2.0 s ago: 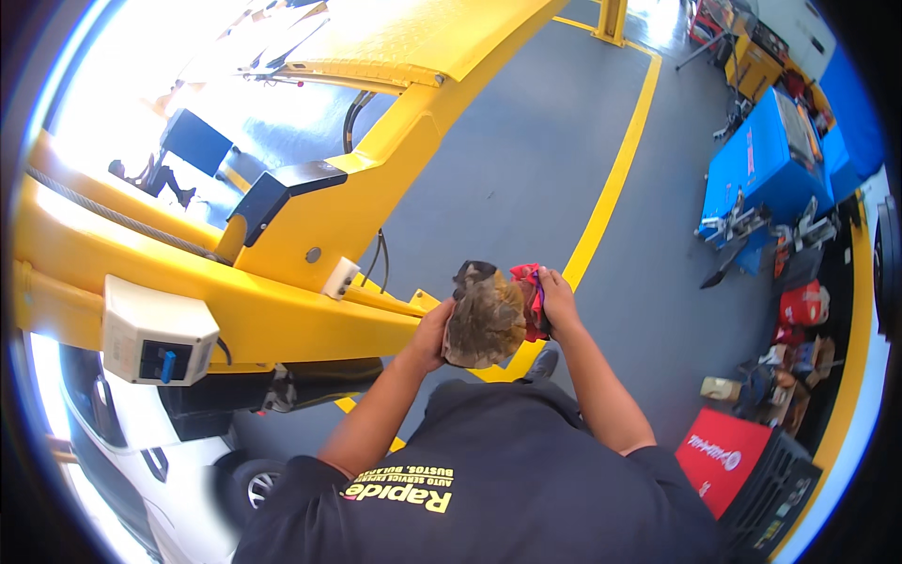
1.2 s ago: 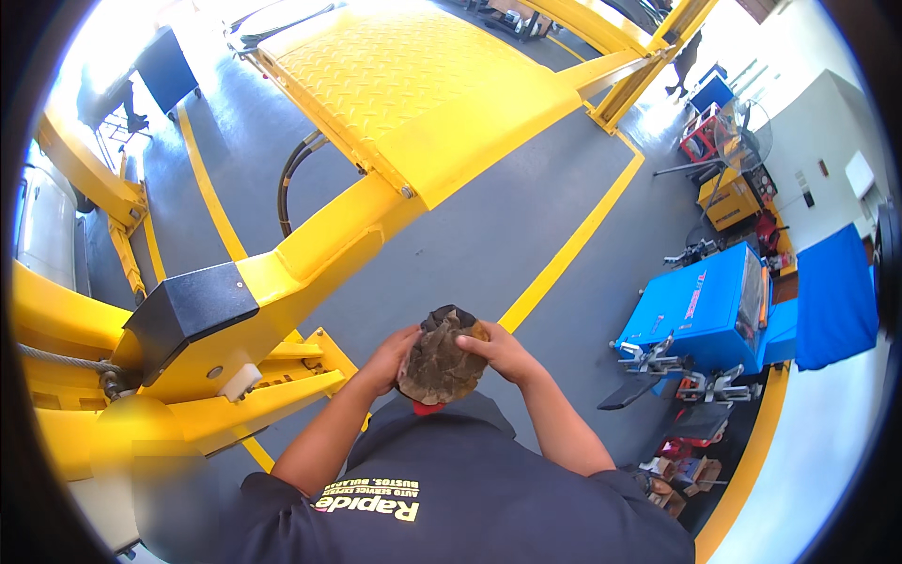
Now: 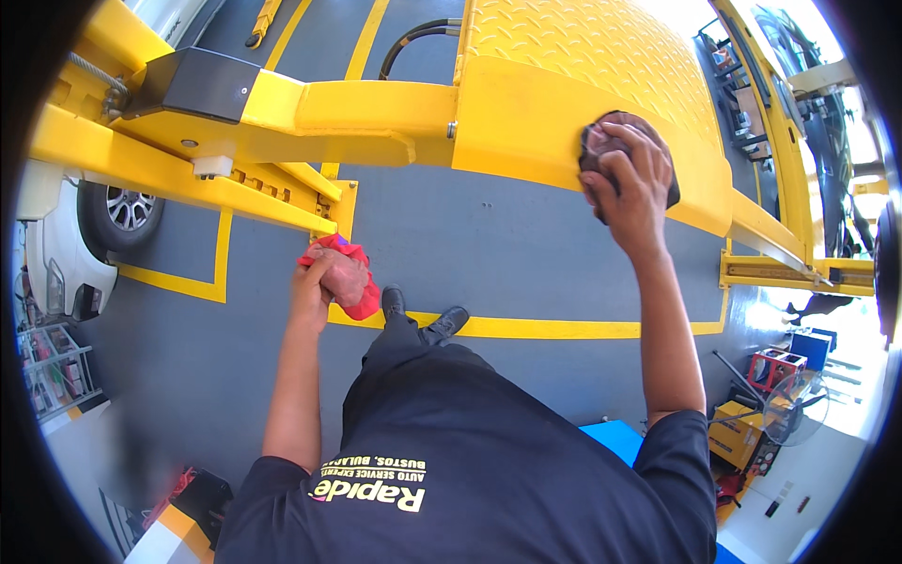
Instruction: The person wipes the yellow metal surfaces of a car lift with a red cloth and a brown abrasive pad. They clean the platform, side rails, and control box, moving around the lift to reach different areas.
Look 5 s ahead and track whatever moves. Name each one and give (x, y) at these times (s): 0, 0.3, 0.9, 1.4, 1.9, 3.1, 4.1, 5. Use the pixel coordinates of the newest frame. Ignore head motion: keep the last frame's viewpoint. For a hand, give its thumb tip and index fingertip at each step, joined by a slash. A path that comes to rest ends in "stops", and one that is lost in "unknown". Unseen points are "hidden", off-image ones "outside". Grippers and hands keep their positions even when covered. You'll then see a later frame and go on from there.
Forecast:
brown abrasive pad: (624, 161) (515, 105) (626, 153) (572, 129) (567, 121) (597, 135) (514, 100) (536, 132)
red and black cloth: (342, 276) (356, 229) (307, 242) (344, 151) (302, 155) (304, 116) (331, 99) (335, 102)
left hand: (329, 252)/(331, 241) (344, 206)/(348, 199) (292, 229)/(293, 218) (372, 141)/(324, 145) (335, 146)/(298, 147) (352, 123)/(351, 100) (363, 127)/(358, 90) (369, 129)/(364, 91)
right hand: (577, 173)/(591, 166) (450, 119)/(462, 72) (616, 136)/(628, 102) (555, 115)/(560, 72) (549, 115)/(552, 69) (557, 113)/(555, 94) (447, 86)/(460, 84) (499, 89)/(511, 89)

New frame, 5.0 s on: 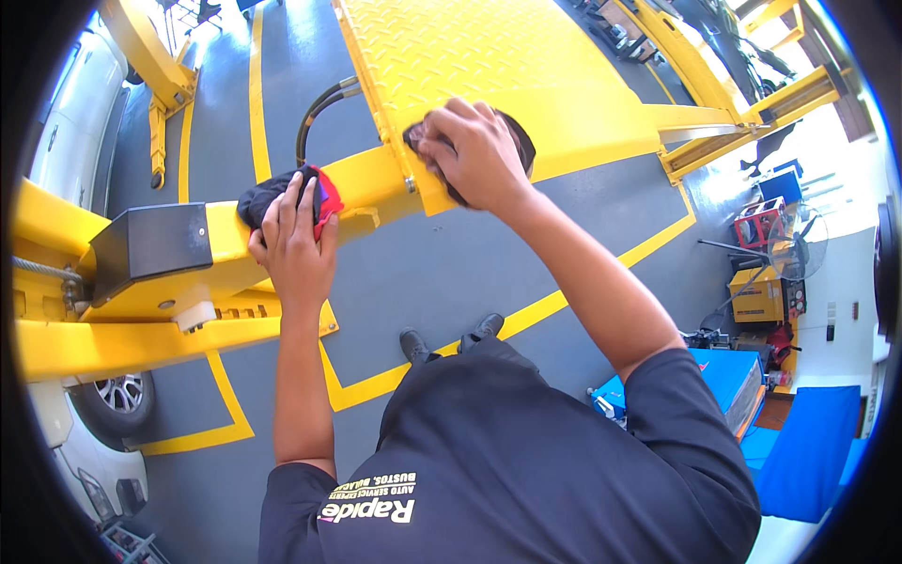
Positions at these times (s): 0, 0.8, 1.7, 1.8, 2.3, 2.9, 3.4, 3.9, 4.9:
brown abrasive pad: (479, 152) (501, 131) (628, 128) (628, 128) (638, 123) (677, 172) (676, 226) (682, 294) (726, 248)
red and black cloth: (289, 204) (327, 123) (450, 148) (452, 128) (596, 109) (608, 117) (444, 162) (474, 130) (640, 108)
left hand: (330, 215)/(311, 183) (327, 122)/(335, 120) (470, 162)/(472, 123) (475, 136)/(477, 99) (623, 125)/(620, 100) (636, 140)/(637, 115) (464, 171)/(465, 128) (497, 141)/(493, 96) (655, 106)/(638, 101)
right hand: (432, 129)/(441, 125) (457, 111)/(463, 102) (626, 104)/(630, 110) (625, 104)/(629, 108) (650, 100)/(640, 96) (695, 150)/(683, 140) (696, 203)/(685, 195) (705, 273)/(697, 268) (743, 239)/(737, 235)

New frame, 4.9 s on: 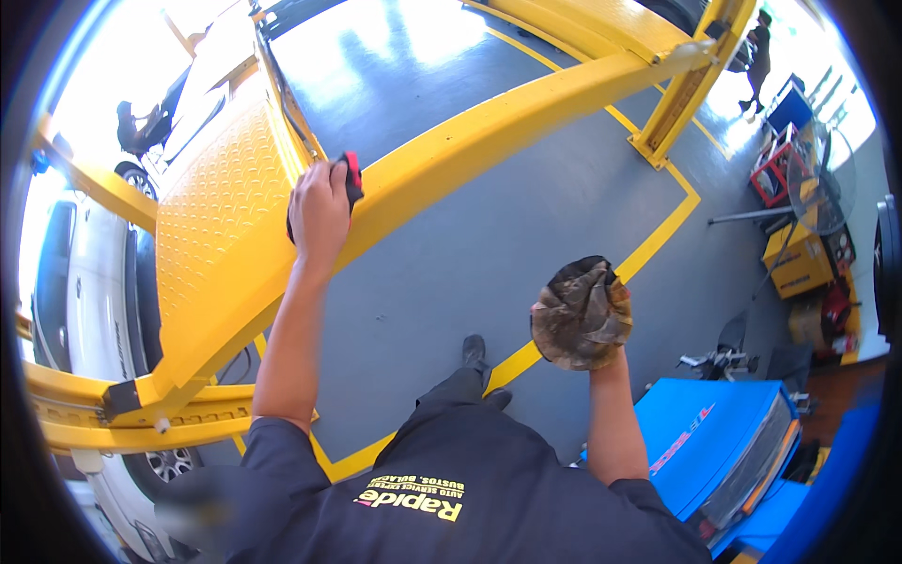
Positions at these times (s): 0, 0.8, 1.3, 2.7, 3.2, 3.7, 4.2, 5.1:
brown abrasive pad: (581, 314) (639, 230) (668, 185) (611, 79) (603, 75) (592, 72) (606, 75) (558, 92)
red and black cloth: (333, 190) (357, 220) (510, 117) (334, 235) (454, 152) (569, 95) (363, 235) (307, 293)
left hand: (347, 173)/(341, 177) (355, 209)/(345, 188) (526, 127)/(511, 95) (340, 224)/(320, 214) (482, 139)/(453, 124) (594, 89)/(570, 69) (349, 239)/(326, 254) (301, 302)/(291, 319)
right hand: (630, 278)/(603, 281) (655, 200)/(633, 200) (682, 167)/(667, 164) (609, 58)/(608, 53) (607, 65)/(597, 59) (594, 65)/(584, 59) (607, 62)/(596, 57) (545, 80)/(534, 71)

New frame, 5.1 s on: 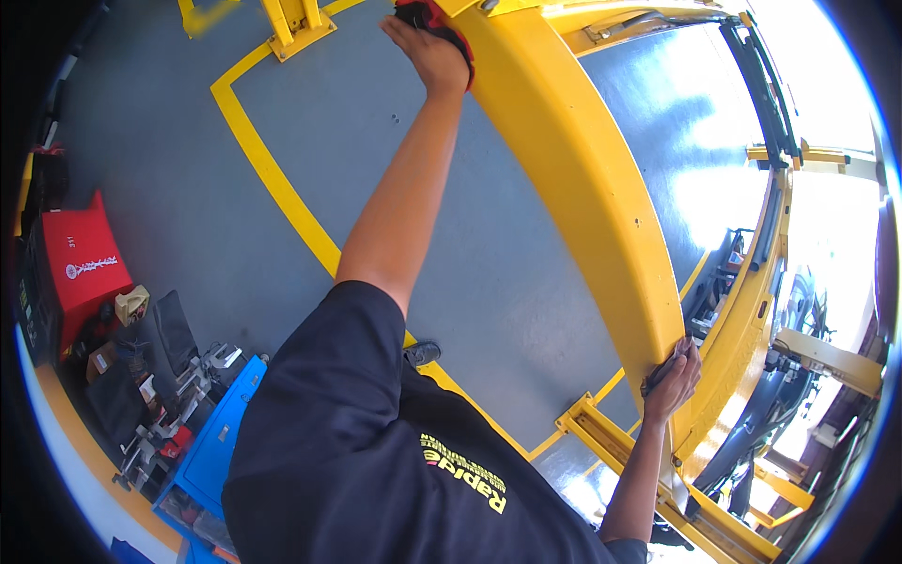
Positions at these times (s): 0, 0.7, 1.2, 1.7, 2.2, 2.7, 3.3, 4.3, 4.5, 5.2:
brown abrasive pad: (667, 367) (666, 359) (664, 354) (663, 366) (661, 340) (655, 346) (691, 423) (673, 329) (657, 336) (666, 350)
red and black cloth: (437, 34) (516, 89) outside (450, 26) (533, 107) (612, 214) (663, 380) (666, 378) (668, 405) (632, 355)
left hand: (424, 26)/(401, 15) (542, 91)/(506, 46) outside outside outside (632, 230)/(649, 198) (663, 405)/(685, 380) (703, 319)/(711, 314) (656, 332)/(686, 330) (652, 355)/(683, 351)
right hand: (684, 355)/(692, 340) (686, 341)/(692, 329) (683, 340)/(689, 329) (672, 355)/(679, 345) (670, 343)/(680, 329) (649, 331)/(676, 320) (708, 427)/(707, 416) (667, 363)/(679, 378) (668, 389)/(670, 416) (634, 344)/(634, 377)

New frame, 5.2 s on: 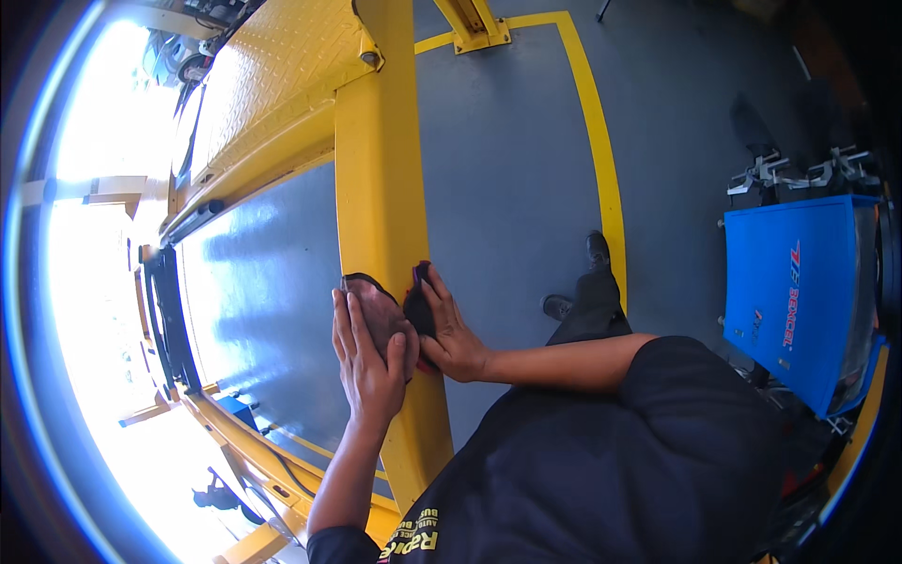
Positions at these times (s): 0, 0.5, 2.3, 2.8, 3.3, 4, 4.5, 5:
brown abrasive pad: (379, 324) (373, 258) (384, 180) (388, 200) (392, 218) (380, 258) outside outside
red and black cloth: (420, 307) (387, 101) outside outside outside outside outside outside
left hand: (400, 333)/(348, 293) (390, 268)/(342, 228) (405, 167)/(344, 159) (393, 202)/(333, 203) (370, 193)/(332, 203) (390, 257)/(389, 261) outside outside
right hand: (414, 319)/(423, 260) (356, 95)/(405, 71) outside outside outside outside outside outside

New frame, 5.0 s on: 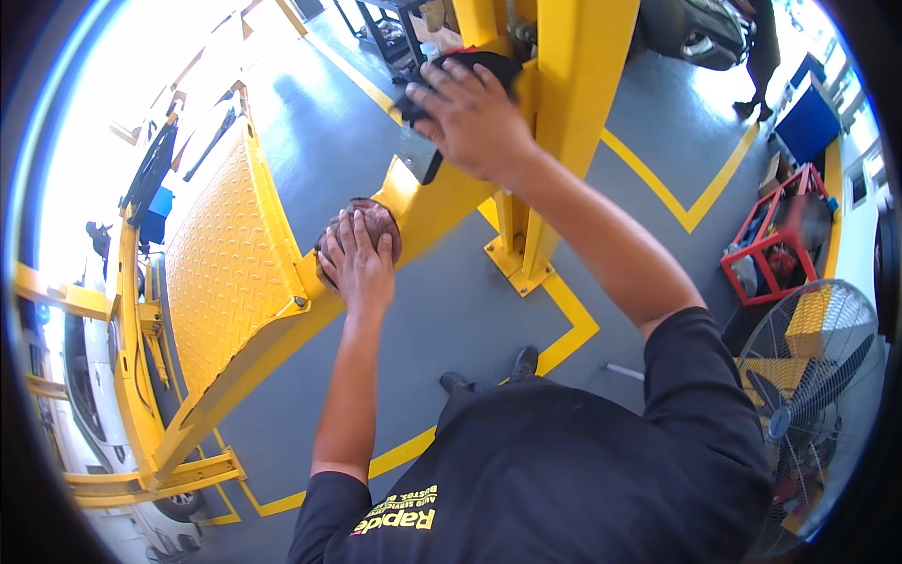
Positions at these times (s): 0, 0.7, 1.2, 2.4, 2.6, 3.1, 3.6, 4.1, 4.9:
brown abrasive pad: (364, 237) (371, 217) (371, 221) (336, 229) (339, 225) (344, 233) (343, 231) (342, 231) (332, 239)
red and black cloth: (454, 89) (446, 222) (506, 118) (418, 274) (392, 264) (405, 241) (415, 239) (383, 276) (562, 211)
left hand: (382, 239)/(352, 216) (374, 216)/(358, 189) (373, 218)/(358, 192) (339, 224)/(329, 217) (336, 225)/(326, 221) (340, 228)/(332, 221) (341, 226)/(333, 219) (339, 227)/(329, 220) (329, 231)/(320, 219)
right hand: (422, 118)/(415, 81) (446, 238)/(444, 205) (492, 148)/(505, 109) (404, 274)/(406, 268) (393, 259)/(393, 256) (391, 242)/(390, 240) (424, 221)/(419, 220) (386, 266)/(386, 261) (584, 193)/(573, 193)

